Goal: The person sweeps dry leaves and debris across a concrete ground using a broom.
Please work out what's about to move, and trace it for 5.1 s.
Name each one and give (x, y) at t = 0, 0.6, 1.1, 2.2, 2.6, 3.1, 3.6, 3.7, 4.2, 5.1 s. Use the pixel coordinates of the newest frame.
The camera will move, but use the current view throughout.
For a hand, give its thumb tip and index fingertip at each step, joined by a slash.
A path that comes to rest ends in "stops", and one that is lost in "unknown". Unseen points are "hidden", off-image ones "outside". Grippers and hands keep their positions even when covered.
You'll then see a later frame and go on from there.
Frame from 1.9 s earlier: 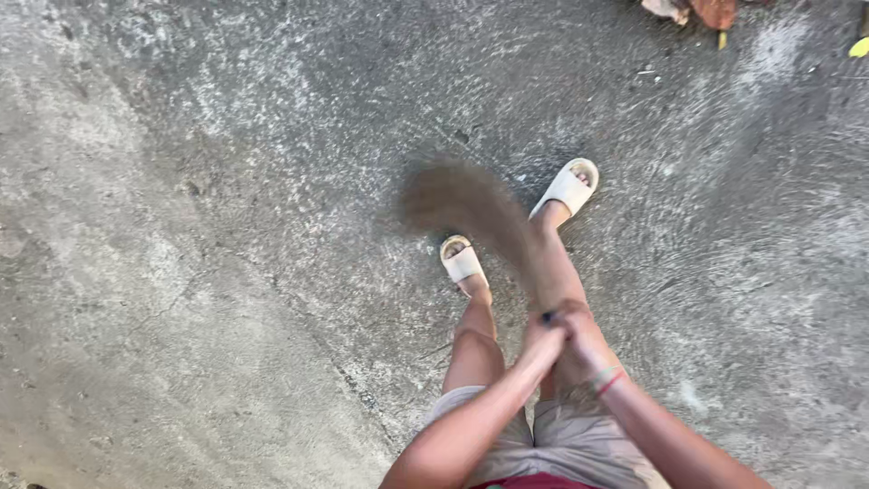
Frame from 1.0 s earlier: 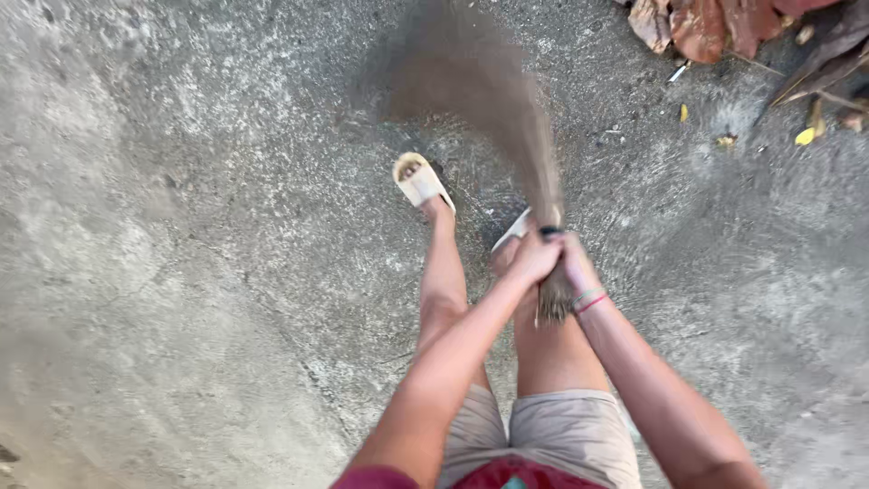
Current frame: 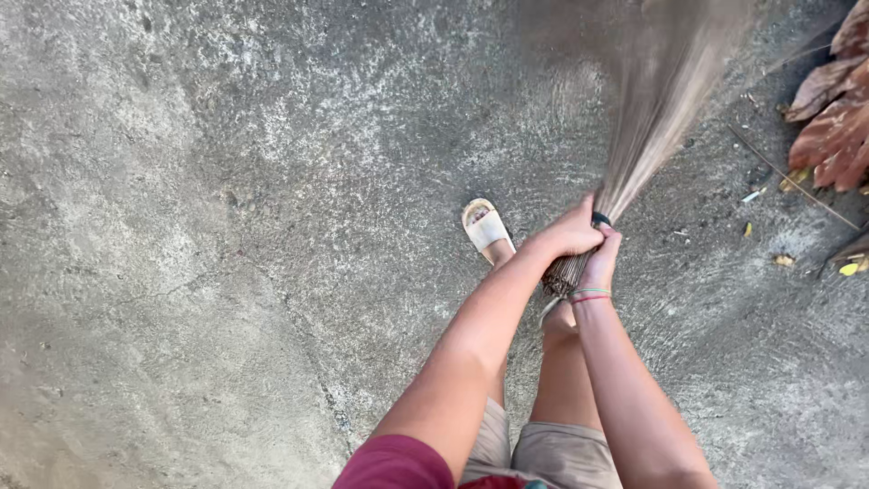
brown stick broom: (641, 136) (337, 175) outside (801, 96) outside (780, 334) outside outside (733, 174) (776, 190)
left hand: (601, 234)/(589, 191) (409, 226)/(389, 215) (780, 66)/(782, 3) (826, 250)/(778, 193) outside (698, 405)/(687, 364) outside outside (688, 120)/(686, 119) (758, 133)/(746, 134)
right hand: (602, 225)/(578, 214) (407, 230)/(408, 240) (783, 48)/(746, 28) (753, 270)/(730, 265) outside/(865, 206) (727, 318)/(704, 308) outside outside (651, 130)/(632, 114) (726, 131)/(712, 114)

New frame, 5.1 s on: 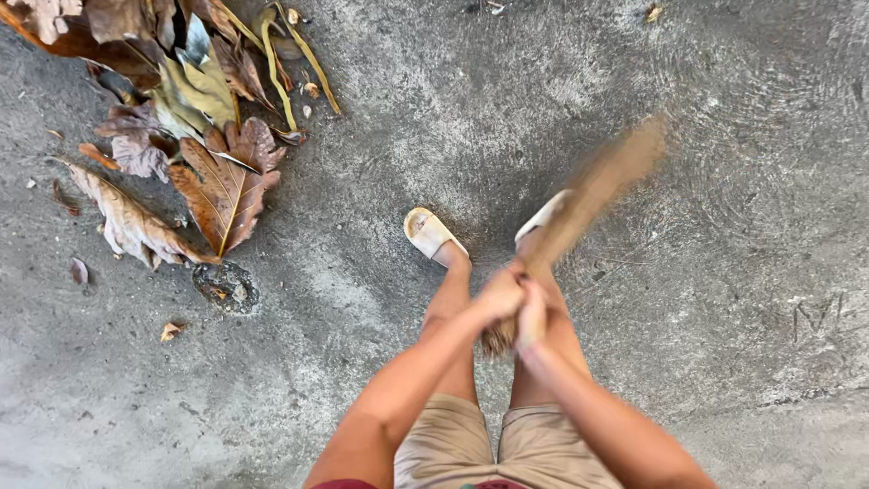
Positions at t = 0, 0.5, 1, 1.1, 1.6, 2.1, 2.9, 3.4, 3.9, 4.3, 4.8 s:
brown stick broom: (570, 220) (575, 87) (585, 81) (552, 61) (845, 103) outside outside outside outside outside outside
left hand: (526, 281)/(526, 270) (640, 202)/(591, 157) (608, 181)/(581, 159) (609, 151)/(566, 127) (746, 190)/(743, 151) (721, 33)/(648, 0) outside outside outside (835, 51)/(838, 41) outside
right hand: (523, 281)/(509, 274) (625, 210)/(604, 205) (608, 172)/(594, 182) (599, 153)/(587, 166) (746, 180)/(723, 175) (695, 55)/(669, 62) outside outside outside (863, 15)/(828, 19) outside

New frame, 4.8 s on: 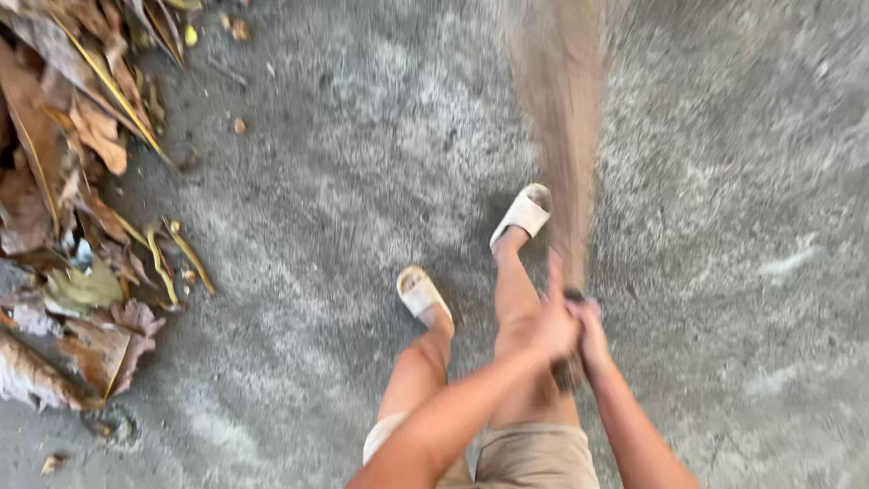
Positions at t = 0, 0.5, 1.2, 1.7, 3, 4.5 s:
brown stick broom: (568, 177) (478, 106) (727, 134) outside (428, 143) outside
left hand: (581, 311)/(550, 256) (483, 184)/(479, 173) (675, 180)/(681, 162) (561, 47)/(503, 20) (457, 49)/(454, 99) outside
right hand: (575, 312)/(557, 304) (491, 190)/(483, 199) (677, 165)/(644, 166) (551, 66)/(542, 76) (481, 72)/(501, 80) outside

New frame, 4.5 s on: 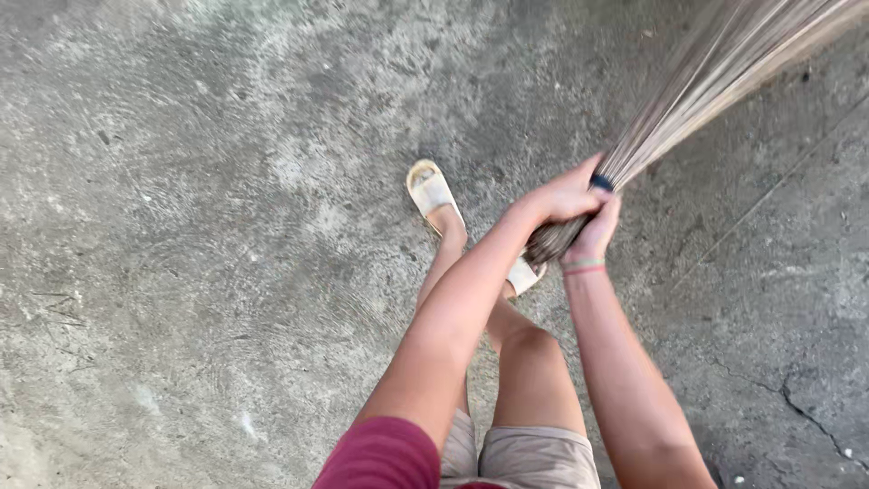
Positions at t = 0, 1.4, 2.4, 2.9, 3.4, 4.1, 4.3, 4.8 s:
brown stick broom: (672, 111) (244, 91) outside outside outside outside outside outside
left hand: (605, 204)/(610, 146) (318, 166)/(282, 157) outside outside (221, 42)/outside (118, 87)/(102, 54) (13, 147)/outside (26, 96)/(26, 52)
right hand: (608, 191)/(593, 188) (307, 179)/(304, 189) outside outside (239, 62)/(244, 77) (110, 84)/(129, 101) outside/(33, 166) (13, 82)/(25, 85)

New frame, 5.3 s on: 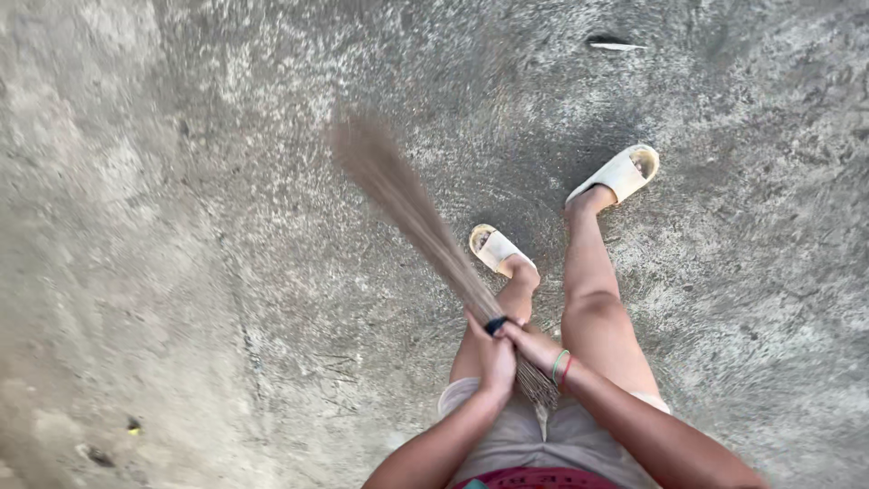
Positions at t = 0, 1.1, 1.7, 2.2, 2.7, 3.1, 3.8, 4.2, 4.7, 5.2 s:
brown stick broom: (434, 247) outside outside outside outside outside outside outside outside outside
left hand: (511, 330)/(472, 306) (610, 79)/(596, 65) (508, 4)/outside outside outside outside outside outside outside outside
right hand: (505, 333)/(501, 333) (611, 65)/(588, 87) (470, 38)/(459, 67) outside outside outside outside outside outside outside

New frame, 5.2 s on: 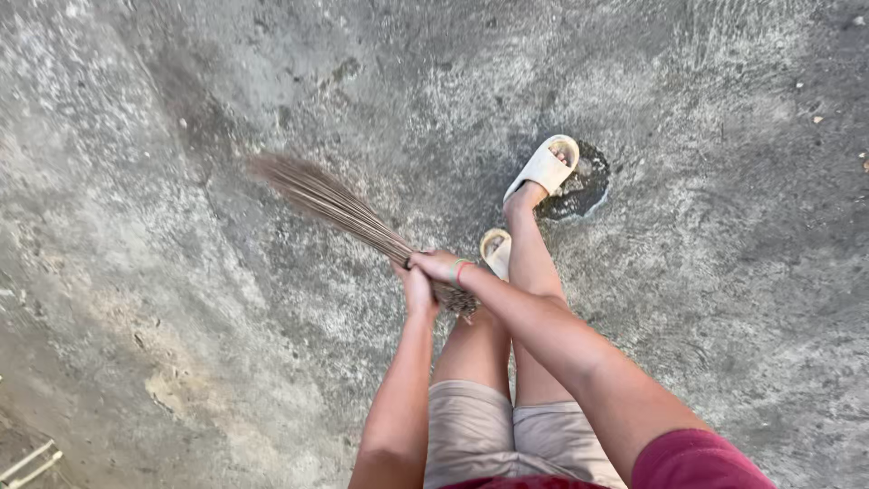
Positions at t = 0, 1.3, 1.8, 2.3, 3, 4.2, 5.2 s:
brown stick broom: (356, 221) outside outside outside outside outside outside
left hand: (423, 255)/(402, 247) (658, 78)/(639, 39) outside outside outside outside outside
right hand: (416, 259)/(420, 266) (659, 52)/(627, 50) (384, 31)/(383, 53) outside outside outside outside

